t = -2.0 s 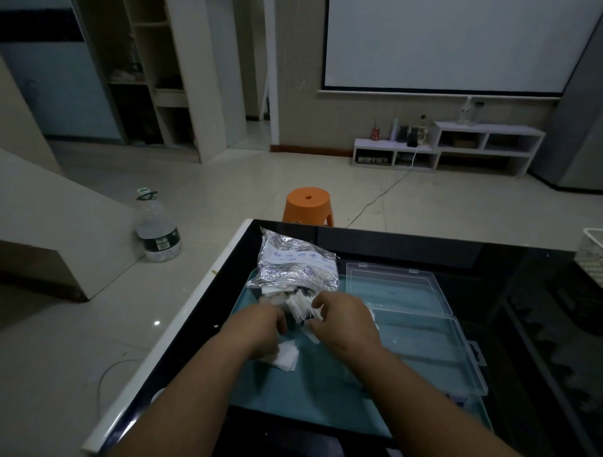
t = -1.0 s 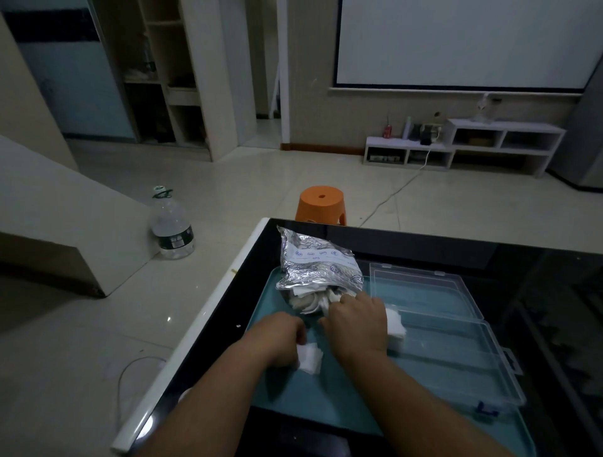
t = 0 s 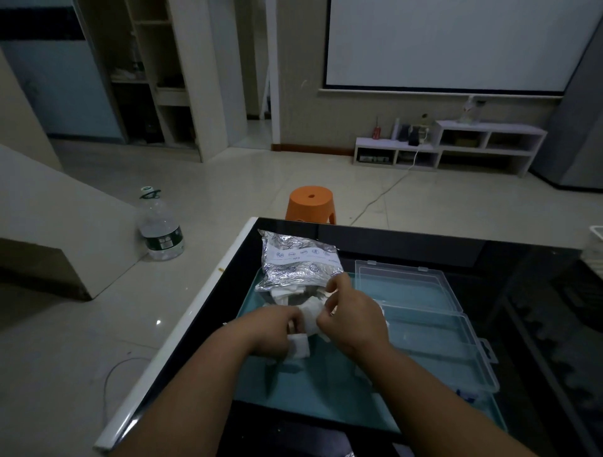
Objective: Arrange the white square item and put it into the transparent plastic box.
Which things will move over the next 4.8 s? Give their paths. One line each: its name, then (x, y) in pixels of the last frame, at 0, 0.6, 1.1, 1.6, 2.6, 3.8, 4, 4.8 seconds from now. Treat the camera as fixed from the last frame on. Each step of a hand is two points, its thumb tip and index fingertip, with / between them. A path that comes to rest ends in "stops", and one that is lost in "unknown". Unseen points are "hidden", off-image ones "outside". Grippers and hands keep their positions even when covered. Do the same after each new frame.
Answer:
stack of white square pads: (310, 316) (302, 324) (335, 293) (371, 301) (366, 283) (361, 285) (366, 287) (366, 289)
left hand: (283, 345)/(303, 333) (279, 334)/(296, 325) (307, 303)/(314, 286) (352, 300)/(357, 294) (349, 256)/(368, 270) (387, 306)/(378, 260) (388, 309)/(383, 263) (385, 309)/(388, 265)
right hand: (323, 306)/(324, 288) (316, 322)/(313, 304) (363, 291)/(351, 279) (382, 296)/(383, 281) (375, 300)/(389, 281) (359, 322)/(361, 238) (359, 316)/(363, 239) (357, 321)/(363, 240)

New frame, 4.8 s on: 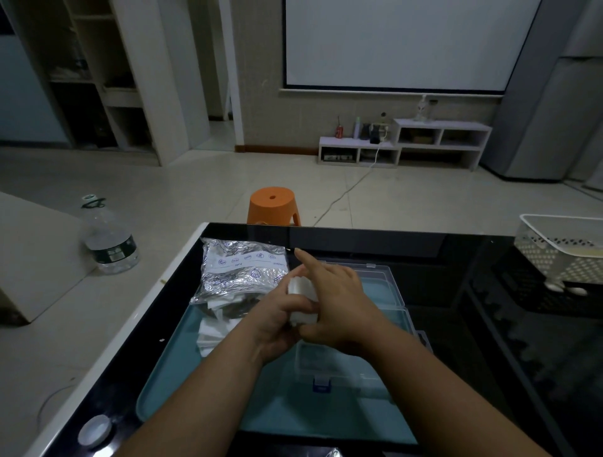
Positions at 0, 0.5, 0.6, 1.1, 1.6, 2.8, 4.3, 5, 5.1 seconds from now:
stack of white square pads: (301, 292) (297, 292) (296, 292) (306, 304) (314, 319) (342, 296) (339, 328) stops
left hand: (319, 312)/(325, 266) (316, 315)/(321, 265) (315, 317)/(313, 262) (305, 329)/(309, 279) (300, 296)/(313, 290) (334, 295)/(331, 294) (308, 297)/(320, 295) (228, 329)/(234, 314) (228, 339)/(235, 310)
right hand: (291, 326)/(296, 242) (300, 316)/(301, 240) (308, 303)/(307, 239) (306, 311)/(305, 288) (313, 333)/(315, 316) (352, 296)/(354, 292) (339, 303)/(330, 301) (244, 334)/(251, 322) (228, 345)/(242, 320)

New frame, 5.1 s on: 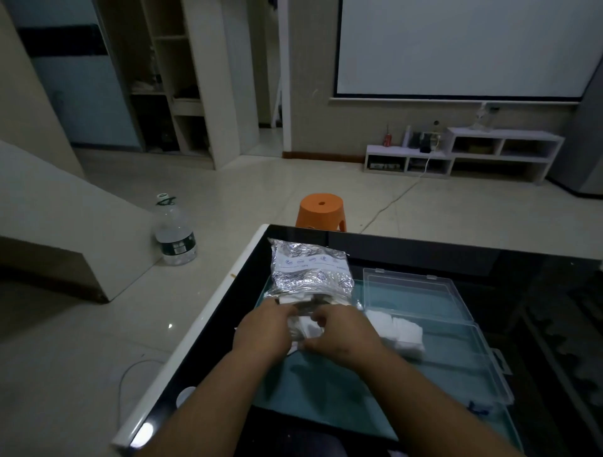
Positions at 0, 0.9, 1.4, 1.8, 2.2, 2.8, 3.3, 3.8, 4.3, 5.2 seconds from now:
stack of white square pads: (307, 327) (319, 306) (350, 292) (380, 299) (396, 291) (379, 299) (383, 302) (397, 295) (434, 308) (438, 340)
left hand: (298, 334)/(303, 308) (286, 308)/(288, 305) (324, 288)/(329, 294) (358, 290)/(367, 300) (387, 292)/(385, 293) (391, 302)/(372, 273) (394, 314)/(394, 286) (392, 288)/(391, 289) (420, 308)/(411, 298) (419, 329)/(425, 323)
right hand: (301, 339)/(311, 318) (336, 307)/(337, 299) (361, 305)/(357, 290) (381, 310)/(386, 301) (393, 306)/(406, 297) (371, 325)/(377, 258) (374, 328)/(375, 257) (406, 297)/(414, 297) (435, 313)/(437, 308) (445, 339)/(450, 338)

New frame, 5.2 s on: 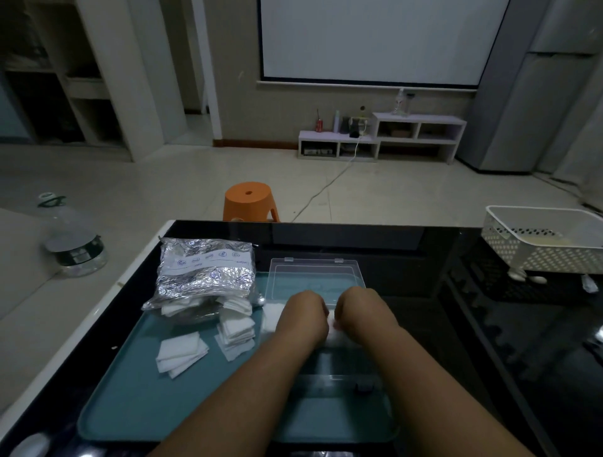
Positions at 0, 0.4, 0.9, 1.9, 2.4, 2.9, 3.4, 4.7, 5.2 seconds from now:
stack of white square pads: (181, 353) (181, 353) (231, 334) (234, 322) (226, 314) (229, 305) (249, 307) (268, 300) (271, 296)
left hand: (318, 316)/(325, 308) (269, 303)/(278, 295) (197, 338)/(199, 334) (200, 334)/(191, 329) (204, 331)/(197, 317) (209, 314)/(224, 300) (242, 299)/(247, 292) (256, 291)/(257, 288) (253, 293)/(252, 289)
right hand: (342, 322)/(347, 320) (305, 302)/(296, 296) (244, 325)/(226, 311) (246, 319)/(242, 314) (223, 316)/(226, 301) (278, 282)/(270, 277) (293, 289)/(283, 284) (272, 288)/(275, 288) (284, 274)/(287, 275)

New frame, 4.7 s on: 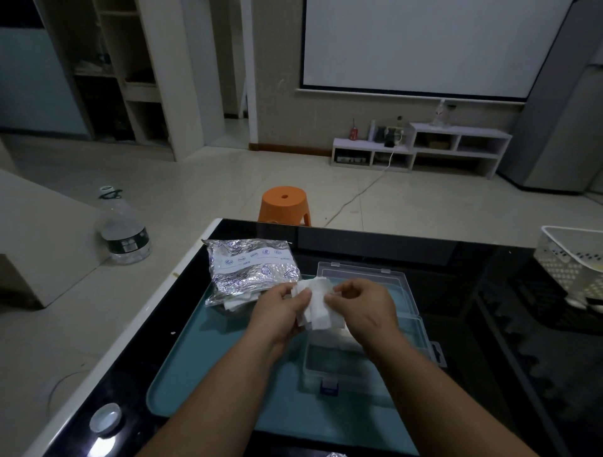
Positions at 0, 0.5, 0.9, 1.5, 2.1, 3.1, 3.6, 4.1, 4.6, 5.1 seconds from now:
stack of white square pads: (317, 302) (319, 299) (321, 306) (318, 297) (301, 295) (309, 306) (313, 308) (315, 309) (314, 307) (317, 302)
left hand: (310, 293)/(310, 290) (306, 294)/(305, 290) (314, 299)/(315, 295) (313, 300)/(307, 284) (308, 285)/(318, 281) (327, 308)/(329, 290) (329, 304)/(329, 278) (330, 312)/(330, 277) (332, 313)/(329, 272) (320, 300)/(319, 288)
right hand: (327, 291)/(330, 292) (340, 278)/(342, 280) (331, 285)/(334, 286) (333, 294)/(341, 280) (318, 293)/(336, 289) (297, 334)/(310, 247) (301, 336)/(305, 249) (305, 335)/(308, 249) (304, 334)/(308, 248) (328, 298)/(333, 251)

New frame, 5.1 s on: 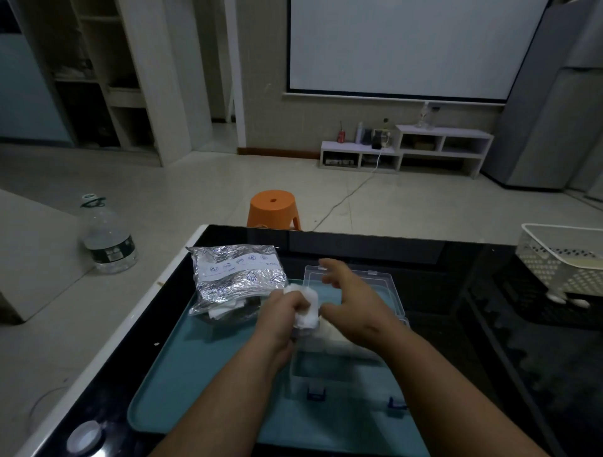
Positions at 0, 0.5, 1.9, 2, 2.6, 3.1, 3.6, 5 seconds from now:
stack of white square pads: (303, 307) (340, 303) (394, 336) (394, 335) (391, 338) (401, 337) stops
bunch of white square pads: (224, 308) (224, 308) (224, 308) (224, 308) (224, 308) (253, 307) (280, 305) (279, 311)
left hand: (306, 305)/(305, 293) (338, 296)/(343, 294) (371, 315)/(380, 310) (373, 318)/(379, 312) (376, 319)/(379, 311) (285, 313)/(295, 302) (270, 322)/(286, 292) (270, 314)/(264, 294)
right hand: (314, 303)/(318, 255) (346, 308)/(356, 294) (408, 330)/(399, 317) (408, 330)/(401, 321) (403, 325)/(400, 325) (342, 304)/(332, 295) (333, 307)/(317, 299) (314, 301)/(312, 306)

